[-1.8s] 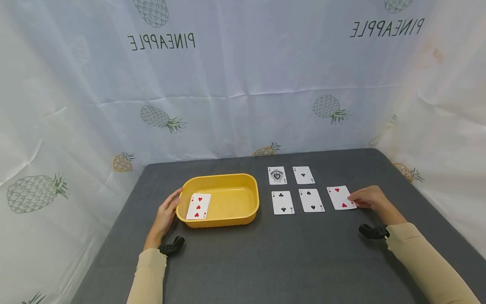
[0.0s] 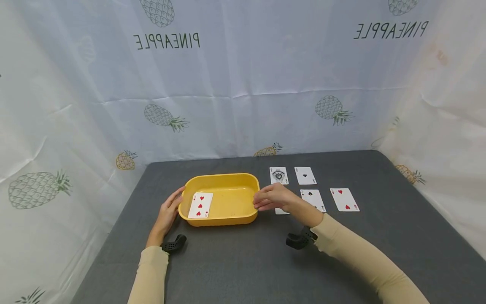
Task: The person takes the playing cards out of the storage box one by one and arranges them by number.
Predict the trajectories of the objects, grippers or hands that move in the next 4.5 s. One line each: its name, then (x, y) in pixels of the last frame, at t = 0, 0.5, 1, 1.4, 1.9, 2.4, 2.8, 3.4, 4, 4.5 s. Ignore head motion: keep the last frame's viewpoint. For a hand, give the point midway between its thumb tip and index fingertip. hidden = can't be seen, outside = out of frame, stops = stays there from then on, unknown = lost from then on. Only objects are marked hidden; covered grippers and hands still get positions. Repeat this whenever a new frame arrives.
three of hearts playing card: (200, 205) (200, 205) (200, 205) (200, 205) (199, 204) (203, 203) (206, 199) (213, 192) (232, 195) (259, 214)
right hand: (254, 201) (223, 204) (212, 206) (209, 205) (205, 206) (210, 205) (213, 201) (219, 195) (240, 200) (266, 218)

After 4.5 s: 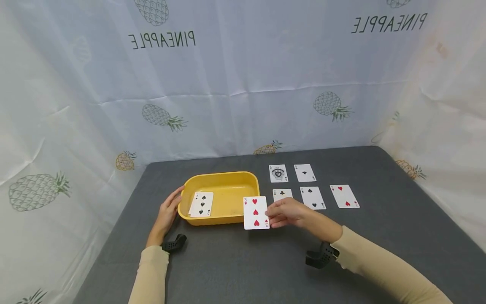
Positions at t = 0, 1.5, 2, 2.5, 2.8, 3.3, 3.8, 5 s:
three of hearts playing card: (256, 213) (290, 238) stops
right hand: (265, 217) (299, 244) (300, 244) (279, 221) (255, 207) (230, 200) (216, 206) (209, 205)

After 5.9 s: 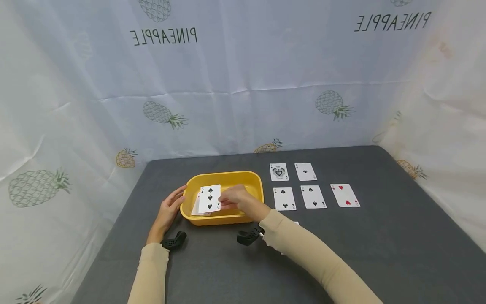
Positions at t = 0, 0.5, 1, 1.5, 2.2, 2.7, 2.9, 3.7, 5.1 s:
three of spades playing card: (210, 198) (216, 199) (234, 198) (263, 201) (300, 215) (320, 227) (324, 230) stops
right hand: (217, 201) (224, 202) (243, 201) (273, 203) (310, 219) (332, 232) (336, 235) (338, 240) (263, 206)

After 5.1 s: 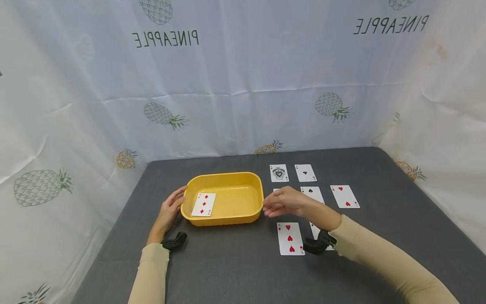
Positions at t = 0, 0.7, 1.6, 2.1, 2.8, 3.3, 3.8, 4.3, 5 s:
three of diamonds playing card: (204, 204) (204, 204) (202, 203) (201, 201) (208, 200) (221, 193) (246, 190) (276, 195) (328, 210)
right hand: (263, 206) (224, 202) (210, 203) (206, 206) (212, 204) (227, 197) (254, 194) (284, 200) (339, 217)

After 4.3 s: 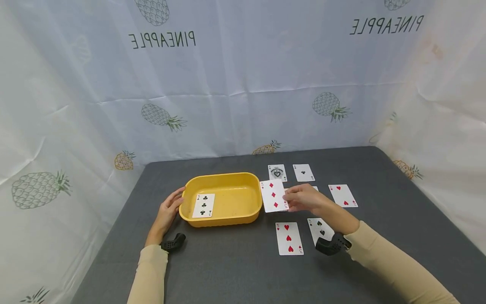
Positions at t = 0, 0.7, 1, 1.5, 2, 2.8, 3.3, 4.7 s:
three of diamonds playing card: (274, 195) (326, 210) (341, 218) (352, 224) (354, 226) (357, 230) stops
right hand: (283, 200) (337, 217) (352, 226) (364, 231) unknown

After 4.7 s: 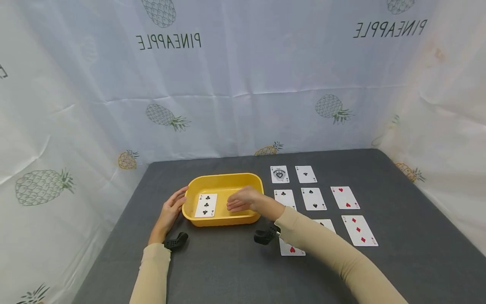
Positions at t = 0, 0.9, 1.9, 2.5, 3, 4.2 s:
three of clubs playing card: (207, 205) (204, 204) (203, 202) (208, 197) (222, 191) hidden
right hand: (226, 203) (211, 205) (209, 205) (214, 202) (231, 197) unknown

